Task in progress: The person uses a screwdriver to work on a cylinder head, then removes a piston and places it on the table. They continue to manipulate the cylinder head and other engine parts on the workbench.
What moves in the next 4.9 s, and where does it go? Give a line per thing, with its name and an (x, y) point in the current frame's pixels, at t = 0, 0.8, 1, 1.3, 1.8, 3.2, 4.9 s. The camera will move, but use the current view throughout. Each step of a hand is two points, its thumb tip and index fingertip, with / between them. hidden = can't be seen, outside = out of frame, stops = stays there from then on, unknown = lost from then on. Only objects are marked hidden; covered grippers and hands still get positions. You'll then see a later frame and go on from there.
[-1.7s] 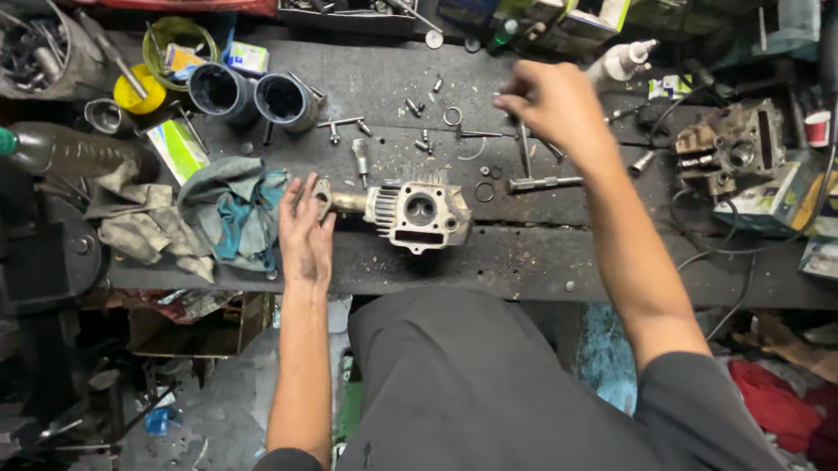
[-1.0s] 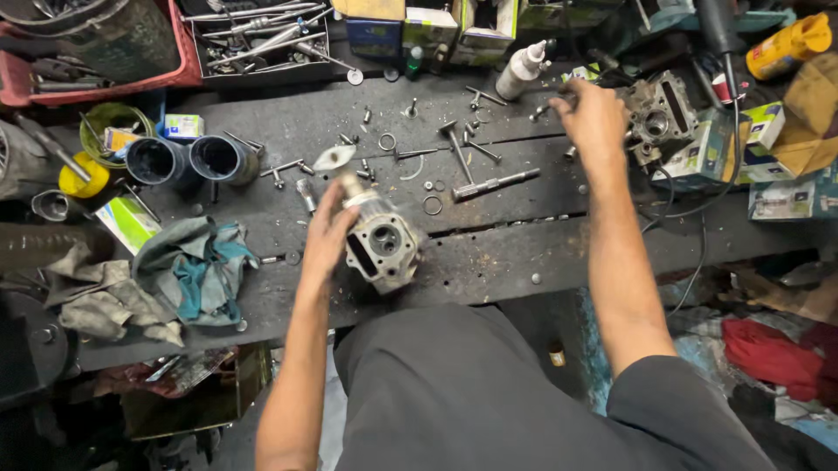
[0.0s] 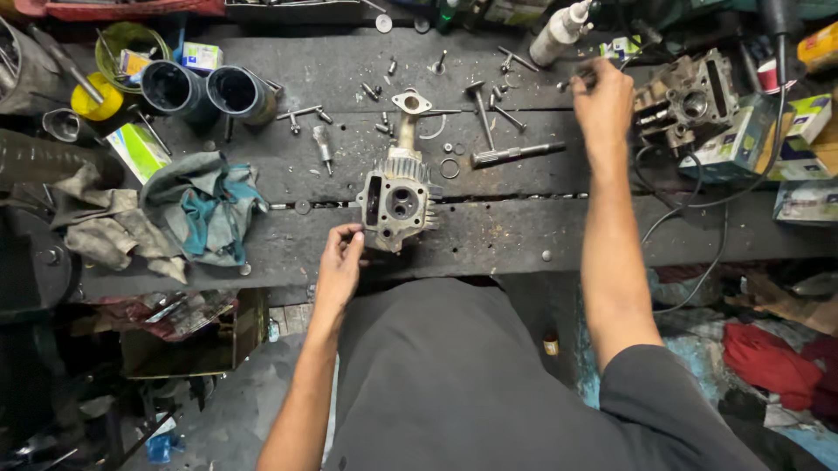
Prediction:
thin steel engine valve: (584, 81) (431, 173) (411, 186) (409, 188) (405, 192) (404, 196) hidden
left hand: (360, 236)/(361, 230) (390, 231)/(381, 227) (391, 232)/(381, 224) stops
right hand: (577, 76)/(588, 64) (430, 175)/(443, 156) (410, 188)/(423, 176) (409, 191)/(425, 179) (405, 196)/(420, 186) (408, 214)/(406, 196) (629, 101)/(617, 79)

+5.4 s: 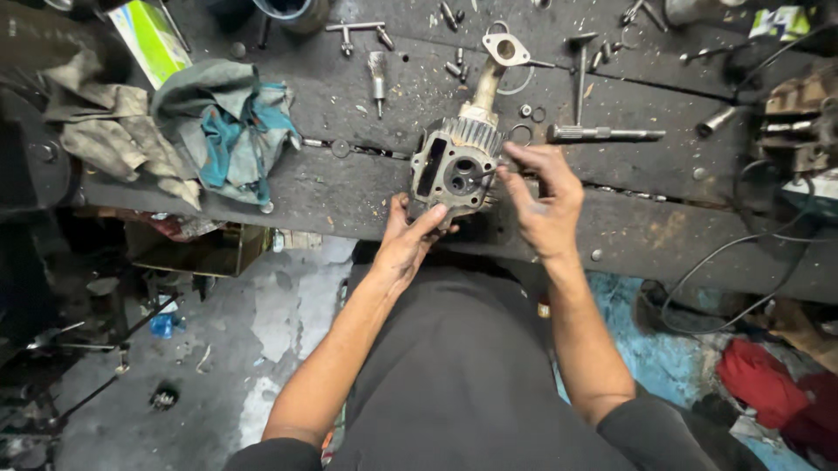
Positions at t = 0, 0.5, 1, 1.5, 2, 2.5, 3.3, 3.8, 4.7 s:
thin steel engine valve: (504, 164) (475, 169) (473, 167) (464, 185) (463, 188) (463, 187) (463, 186) (472, 181) (489, 173)
right hand: (504, 169)/(513, 148) (478, 176)/(498, 171) (476, 182)/(482, 168) (468, 208)/(468, 182) (467, 199)/(473, 179) (466, 198)/(472, 181) (455, 195)/(468, 174) (810, 66)/outside (497, 175)/(509, 173)

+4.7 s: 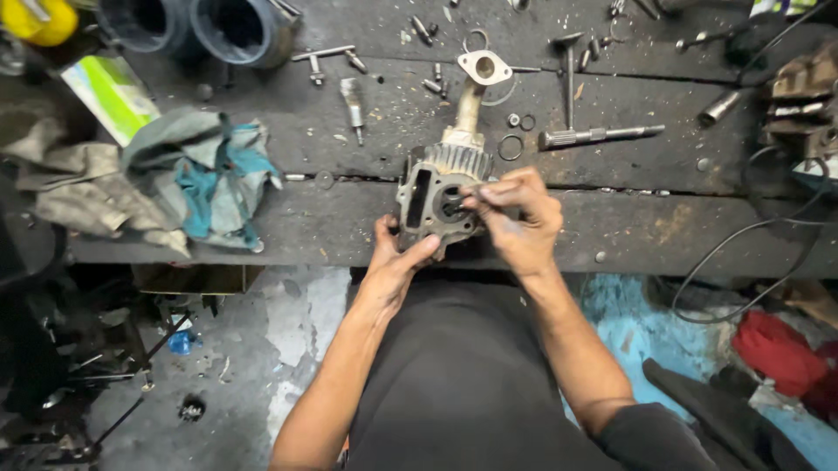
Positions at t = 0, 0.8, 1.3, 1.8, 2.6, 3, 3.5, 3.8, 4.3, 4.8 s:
silver cylinder head with intake pipe: (444, 196) (443, 194) (444, 200) (445, 201) (437, 209) (437, 185) (417, 186) stops
small dark engine valve: (515, 10) (515, 10) (515, 10) (515, 10) (515, 10) (515, 10) outside outside hidden hidden
thin steel engine valve: (465, 199) (451, 205) (448, 217) (449, 218) (446, 229) hidden hidden hidden hidden hidden
left hand: (434, 242)/(405, 216) (430, 240)/(402, 217) (433, 244)/(408, 215) (435, 246)/(407, 215) (434, 244)/(412, 214) (423, 239)/(396, 210) (328, 270)/(317, 246) (294, 249)/(303, 230) (278, 209)/(290, 198) (396, 98)/(407, 86)
right hand: (474, 199)/(486, 198) (462, 228)/(453, 208) (453, 228)/(455, 207) (454, 226)/(459, 207) (455, 224)/(465, 203) (561, 19)/outside outside outside outside (581, 164)/(576, 151)

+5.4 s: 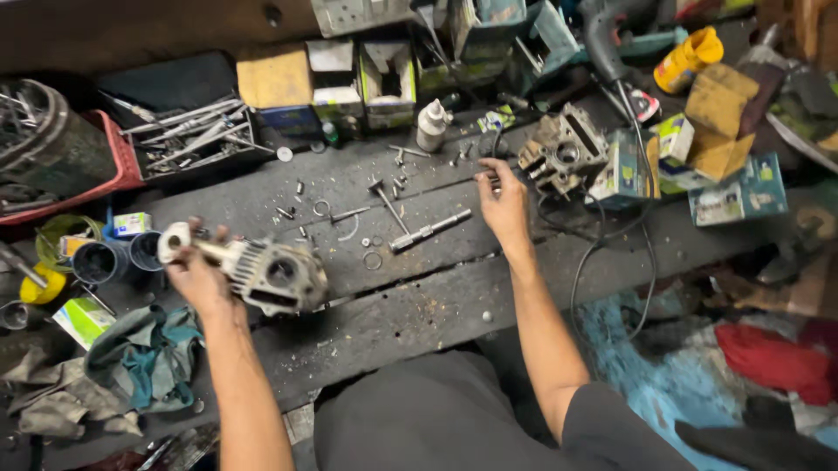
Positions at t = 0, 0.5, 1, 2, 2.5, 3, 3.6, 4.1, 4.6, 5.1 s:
silver cylinder head with intake pipe: (272, 275) (245, 228) stops
brown-stained cylinder head: (563, 152) (563, 152) (563, 152) (428, 249) (390, 288) (411, 280) (386, 301) (396, 298) (382, 299) (383, 294)
thin steel engine valve: (495, 183) (493, 164) (587, 245) (543, 255) (439, 177) (456, 237) (442, 274) (402, 278) (377, 294) hidden
steel engine valve: (460, 156) (466, 161) (593, 224) (544, 224) (423, 194) (418, 188) (418, 188) (418, 188) (418, 188) hidden
left hand: (191, 242)/(190, 230) (159, 279)/(142, 276) (513, 193)/(500, 164) (403, 276)/(465, 204) (389, 317)/(371, 271) (388, 326)/(364, 307) (358, 273)/(362, 252) (361, 308)/(339, 296) (386, 326)/(380, 313) (373, 331)/(376, 317)
right hand: (481, 176)/(484, 162) (478, 151)/(480, 148) (614, 238)/(614, 248) (564, 237)/(568, 245) (423, 175)/(432, 179) (462, 215)/(472, 211) (445, 271)/(455, 252) (407, 276)/(414, 270) (381, 297)/(383, 290) (388, 330)/(379, 316)

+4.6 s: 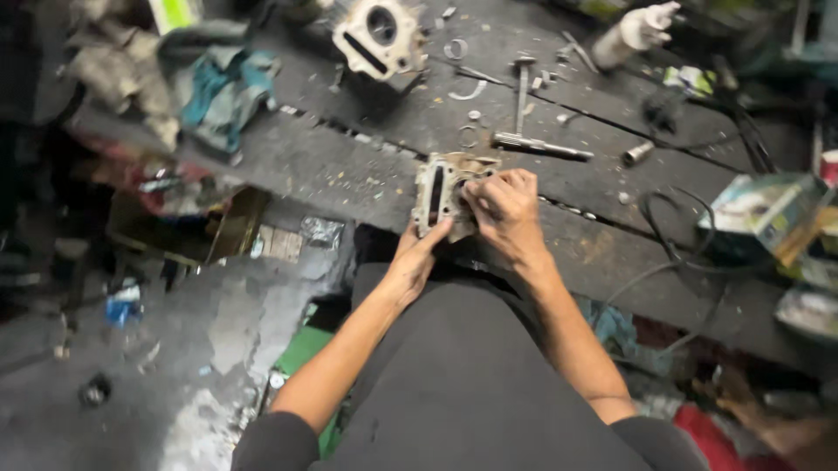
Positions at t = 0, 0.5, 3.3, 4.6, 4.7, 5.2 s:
brown-stained cylinder head: (453, 196) (448, 198) (459, 202) (478, 194) stops
left hand: (448, 224)/(443, 208) (433, 220)/(428, 207) (468, 217)/(484, 200) (473, 216)/(461, 195) stops
right hand: (467, 196)/(476, 191) (451, 230)/(452, 213) (459, 230)/(466, 208) (493, 211)/(496, 194) stops

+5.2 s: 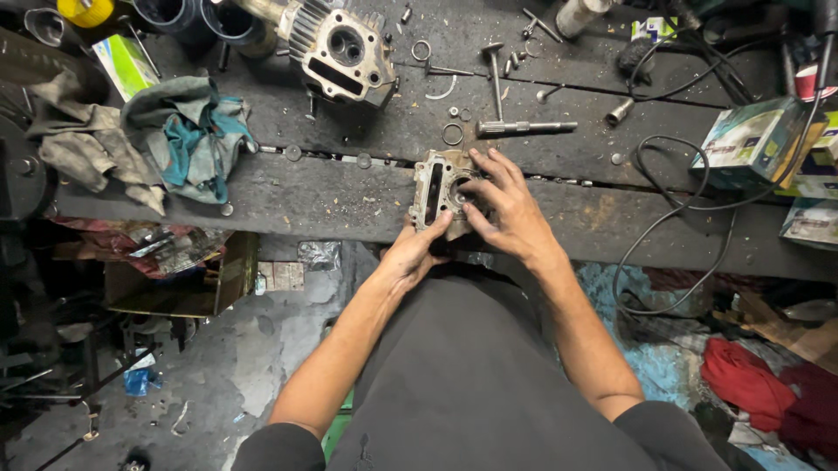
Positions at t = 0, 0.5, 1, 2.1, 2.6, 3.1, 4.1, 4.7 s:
thin steel engine valve: hidden hidden hidden hidden hidden hidden (487, 168) (470, 180)
left hand: (447, 214)/(435, 195) (447, 212)/(449, 199) (448, 213)/(449, 200) (466, 225)/(469, 220) unknown
right hand: (467, 208)/(465, 189) (465, 206)/(465, 189) (466, 204)/(468, 188) (464, 235)/(475, 209) unknown

